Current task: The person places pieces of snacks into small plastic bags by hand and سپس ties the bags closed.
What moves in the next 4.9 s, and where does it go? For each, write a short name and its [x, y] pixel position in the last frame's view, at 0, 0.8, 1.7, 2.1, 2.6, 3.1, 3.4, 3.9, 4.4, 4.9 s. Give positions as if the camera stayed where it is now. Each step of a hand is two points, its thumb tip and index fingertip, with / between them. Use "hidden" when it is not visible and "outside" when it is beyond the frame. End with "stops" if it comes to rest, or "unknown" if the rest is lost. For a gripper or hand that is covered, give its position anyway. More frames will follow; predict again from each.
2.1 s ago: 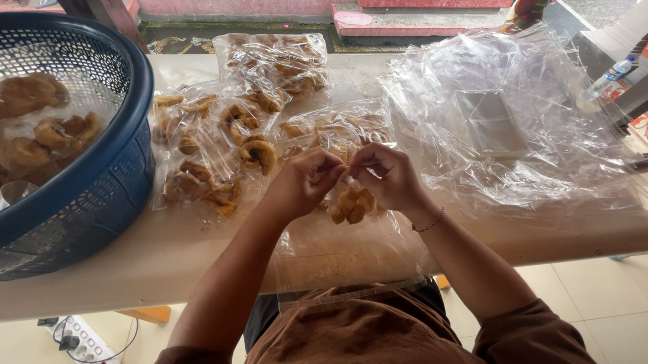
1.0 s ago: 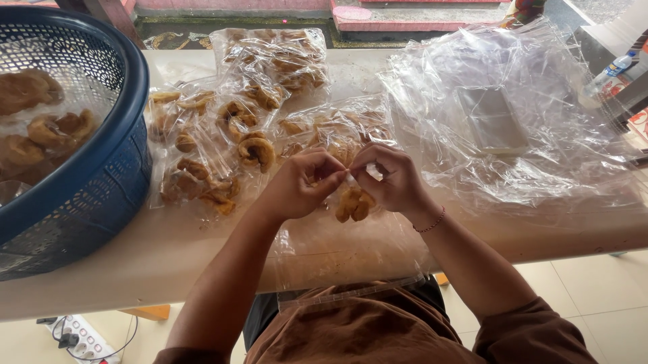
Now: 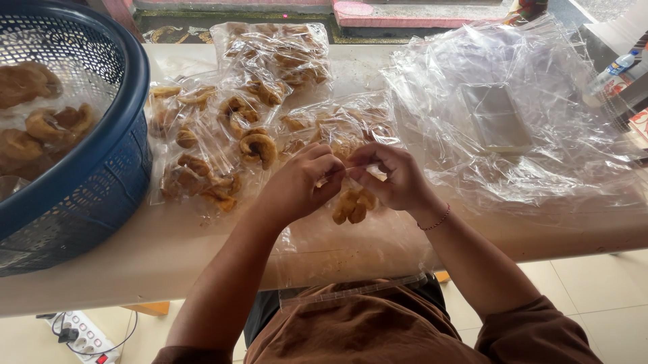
small clear packet of golden snack: [353, 202] [351, 204] [350, 201] [353, 201] [351, 199] [350, 200] [347, 200] [344, 198] [350, 197] [348, 181]
right hand: [351, 171]/[349, 166] [351, 179]/[351, 174] [350, 178]/[349, 182] [350, 178]/[352, 179] [353, 174]/[349, 172] [353, 176]/[350, 181] [352, 181]/[349, 178] [350, 176]/[345, 173] [354, 182]/[349, 175] [354, 187]/[346, 167]

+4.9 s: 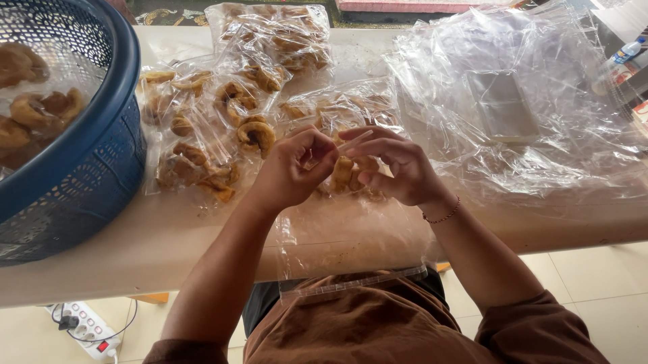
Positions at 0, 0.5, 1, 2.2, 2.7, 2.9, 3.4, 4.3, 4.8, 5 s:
small clear packet of golden snack: [349, 170] [413, 165] [422, 283] [331, 218] hidden hidden hidden [305, 215] stops
small clear packet with curled snack: [256, 134] [256, 134] [256, 134] [256, 134] [256, 134] [256, 134] [263, 117] [330, 171] [335, 182] [336, 182]
large clear bag holding snack packets: [346, 189] [346, 189] [348, 189] [357, 181] [349, 178] [348, 174] [348, 185] stops
left hand: [339, 156]/[334, 157] [329, 289]/[330, 244] [309, 241]/[322, 231] [325, 214]/[304, 159] [341, 235]/[330, 176] [339, 242]/[324, 181] [333, 260]/[329, 242] [320, 122]/[318, 132] [327, 129]/[328, 117] [328, 135]/[330, 127]
right hand: [355, 176]/[347, 155] [432, 165]/[426, 129] [466, 282]/[419, 255] [323, 229]/[315, 187] [345, 329]/[326, 287] [302, 238]/[290, 232] [265, 148]/[254, 98] [348, 122]/[340, 121] [358, 134]/[353, 124] [359, 137]/[355, 129]

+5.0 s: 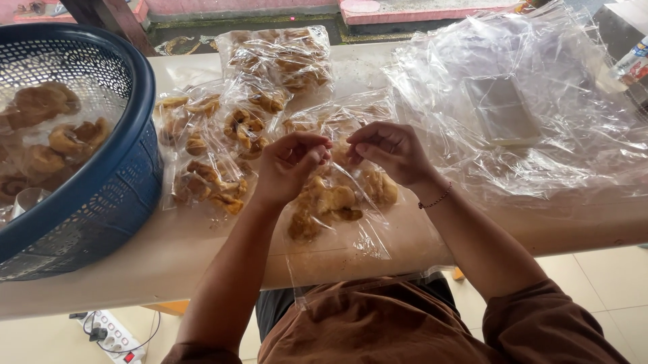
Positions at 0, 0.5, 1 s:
left hand: [326, 148]/[327, 140] [331, 155]/[329, 142] [324, 161]/[330, 157]

